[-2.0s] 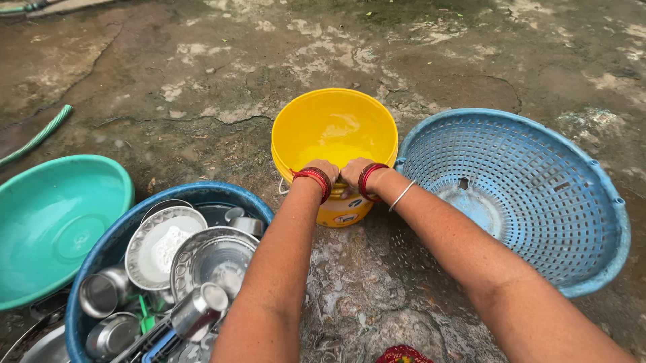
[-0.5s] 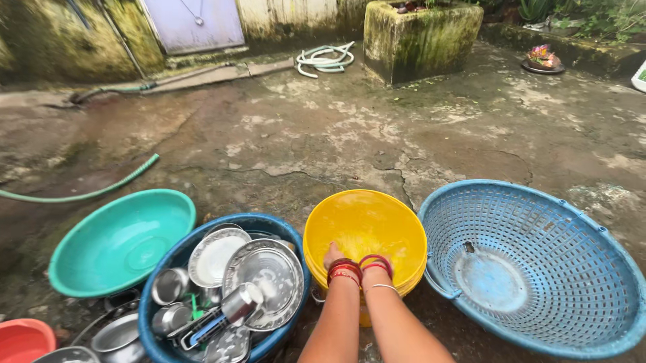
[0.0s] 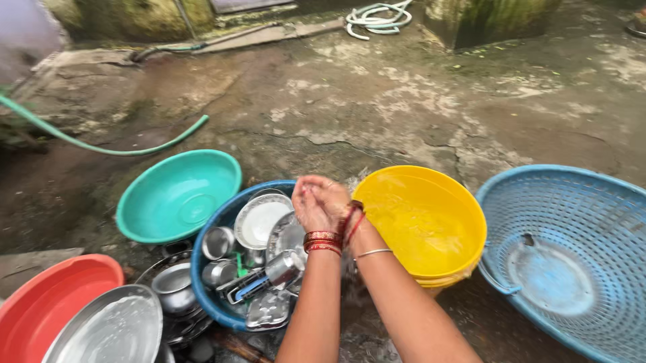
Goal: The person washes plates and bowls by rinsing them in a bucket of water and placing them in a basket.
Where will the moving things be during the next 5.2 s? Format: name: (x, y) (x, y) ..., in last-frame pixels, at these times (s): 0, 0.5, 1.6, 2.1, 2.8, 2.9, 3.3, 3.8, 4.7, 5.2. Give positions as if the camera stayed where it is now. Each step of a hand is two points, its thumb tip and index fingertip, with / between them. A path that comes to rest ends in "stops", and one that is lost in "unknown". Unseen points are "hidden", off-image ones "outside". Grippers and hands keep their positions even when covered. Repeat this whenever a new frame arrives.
yellow plastic bucket: (418, 227) (418, 227) (412, 233) (427, 241) (422, 250) (419, 249) (418, 250) (429, 268) (427, 259) (426, 255)
larger steel plate with patterned rim: (291, 245) (291, 245) (291, 245) (291, 245) (291, 245) (291, 245) (291, 245) (291, 245) (304, 252) (301, 261)
left hand: (309, 188)/(310, 181) (384, 206)/(384, 207) (338, 253)/(323, 240) (368, 283)/(353, 253) (347, 268)/(342, 246) (349, 275)/(344, 247) (353, 304)/(334, 273) (313, 308)/(312, 303) (322, 293)/(324, 294) (317, 304)/(319, 305)
right hand: (324, 187)/(315, 180) (403, 215)/(392, 205) (340, 244)/(348, 235) (387, 253)/(394, 252) (385, 268)/(391, 269) (387, 273)/(394, 271) (388, 276)/(395, 269) (392, 287)/(393, 287) (376, 271)/(380, 272) (374, 276)/(385, 272)

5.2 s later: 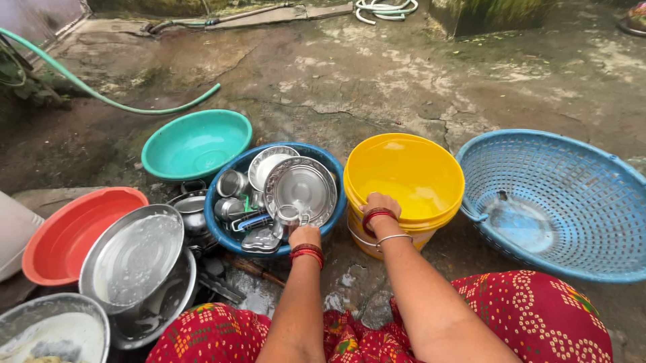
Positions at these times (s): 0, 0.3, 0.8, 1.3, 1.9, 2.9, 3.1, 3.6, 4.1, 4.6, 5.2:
larger steel plate with patterned rim: (300, 193) (302, 192) (293, 148) (275, 159) (296, 164) (298, 176) (297, 173) (282, 175) (269, 173) (271, 154) (276, 158)
left hand: (311, 235)/(313, 237) (350, 220)/(329, 217) (316, 155)/(309, 151) (273, 171)/(275, 164) (272, 176)/(277, 178) (271, 178)/(276, 175) (271, 180)/(271, 176) (266, 179)/(266, 177) (255, 168)/(262, 168) (256, 161)/(254, 163) (255, 159)/(257, 161)
right hand: (360, 207)/(370, 205) (361, 188)/(371, 199) (368, 171)/(362, 172) (272, 151)/(269, 143) (317, 137)/(321, 143) (281, 193)/(272, 181) (279, 179)/(281, 164) (277, 174)/(276, 153) (306, 200)/(283, 195) (280, 194)/(281, 189) (259, 173)/(256, 148)

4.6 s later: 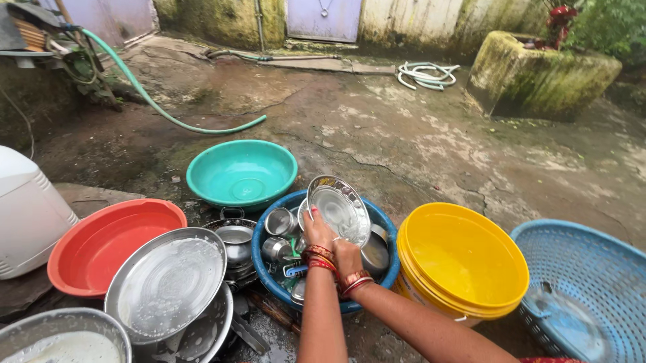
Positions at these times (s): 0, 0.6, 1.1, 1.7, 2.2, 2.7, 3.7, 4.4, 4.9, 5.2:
larger steel plate with patterned rim: (337, 212) (348, 222) (350, 213) (451, 273) (453, 269) (509, 235) (468, 261) (459, 274) (537, 244) (566, 260)
left hand: (314, 211)/(307, 212) (319, 213)/(317, 214) (328, 215)/(322, 208) (426, 260)/(422, 254) (437, 259)/(428, 263) (549, 254)/(527, 229) (439, 262)/(435, 252) (431, 266)/(433, 273) (548, 237)/(536, 238) (571, 258)/(574, 243)
right hand: (331, 252)/(332, 246) (323, 229)/(323, 202) (340, 240)/(359, 226) (437, 287)/(454, 254) (433, 279)/(432, 278) (526, 221)/(523, 221) (493, 257)/(507, 235) (468, 274)/(472, 257) (527, 245)/(538, 245) (559, 267)/(558, 270)

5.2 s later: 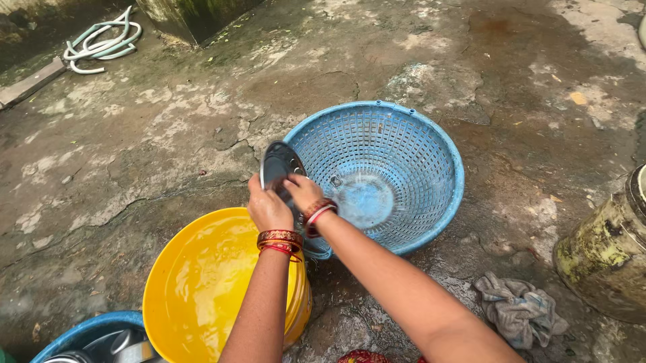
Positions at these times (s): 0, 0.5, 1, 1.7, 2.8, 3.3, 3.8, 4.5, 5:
blue perforated basket: (371, 179) (354, 177) (352, 149) (351, 125) (371, 183) (388, 208) (392, 212) (394, 212) (377, 209)
larger steel plate with patterned rim: (283, 173) (293, 196) (336, 149) (396, 131) (365, 233) (372, 220) (377, 224) (373, 232) (368, 226)
left hand: (266, 190)/(257, 174) (277, 204)/(267, 186) (322, 168)/(323, 143) (397, 131)/(403, 119) (369, 239)/(359, 242) (382, 279)/(376, 276) (364, 260)/(357, 245) (372, 266)/(359, 251) (244, 257)/(218, 230)
right hand: (287, 181)/(293, 178) (344, 243)/(336, 240) (360, 190)/(353, 193) (368, 159)/(372, 161) (383, 279)/(384, 256) (405, 318)/(401, 289) (371, 238)/(384, 202) (371, 258)/(380, 221) (232, 223)/(219, 208)

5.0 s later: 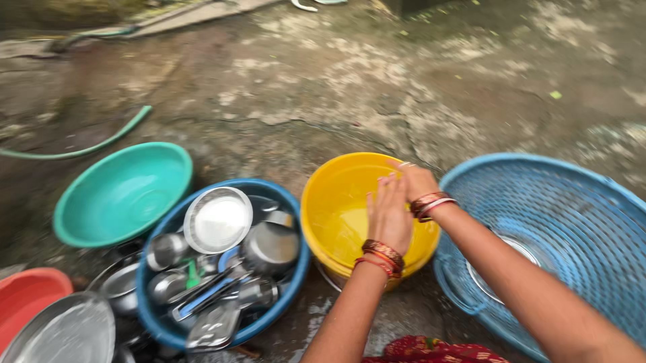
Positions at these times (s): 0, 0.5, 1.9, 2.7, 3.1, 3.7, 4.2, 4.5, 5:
smaller steel plate with patterned rim: (218, 220) (214, 217) (339, 193) (349, 183) (365, 202) (355, 190) (351, 184) (351, 178) (361, 214)
left hand: (405, 213)/(400, 179) (239, 235)/(231, 236) (341, 202)/(330, 201) (318, 172)/(322, 165) (345, 202)/(338, 195) (338, 186)/(344, 189) (334, 184)/(343, 182) (335, 181)/(345, 177) (338, 198)/(339, 204)
right hand: (395, 179)/(390, 161) (239, 231)/(242, 205) (339, 204)/(346, 188) (320, 196)/(325, 168) (377, 240)/(359, 202) (380, 175)/(384, 173) (342, 184)/(337, 176) (360, 166)/(364, 161) (369, 184)/(374, 194)

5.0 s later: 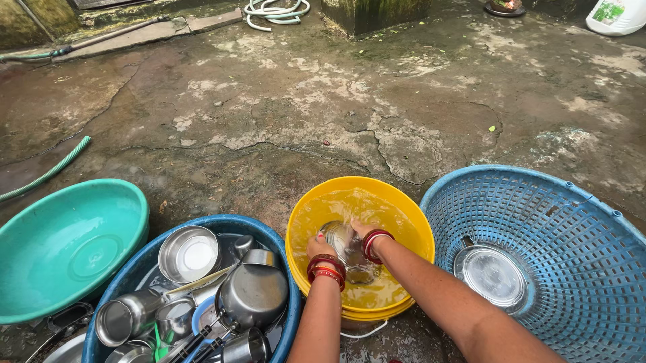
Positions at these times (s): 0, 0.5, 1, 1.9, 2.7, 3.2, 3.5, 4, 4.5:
larger steel plate with patterned rim: (491, 276) (491, 276) (491, 276) (488, 285) (484, 249) (476, 246) (490, 244) (454, 249) (563, 255)
smaller steel plate with patterned rim: (346, 249) (348, 217) (366, 226) (466, 256) (452, 248) (449, 249) (449, 247) (442, 249) (564, 260)
left hand: (319, 233)/(320, 239) (319, 216)/(321, 214) (361, 226)/(347, 218) (460, 262)/(449, 259) (449, 260)/(440, 259) (447, 259)/(439, 258) (449, 259)/(440, 258) (435, 252)/(441, 251) (514, 282)/(505, 270)
right hand: (351, 214)/(357, 223) (350, 202)/(358, 192) (376, 232)/(374, 218) (508, 277)/(534, 294) (509, 261)/(499, 267) (491, 263)/(481, 278) (498, 263)/(477, 265) (477, 271)/(474, 280) (575, 269)/(600, 255)

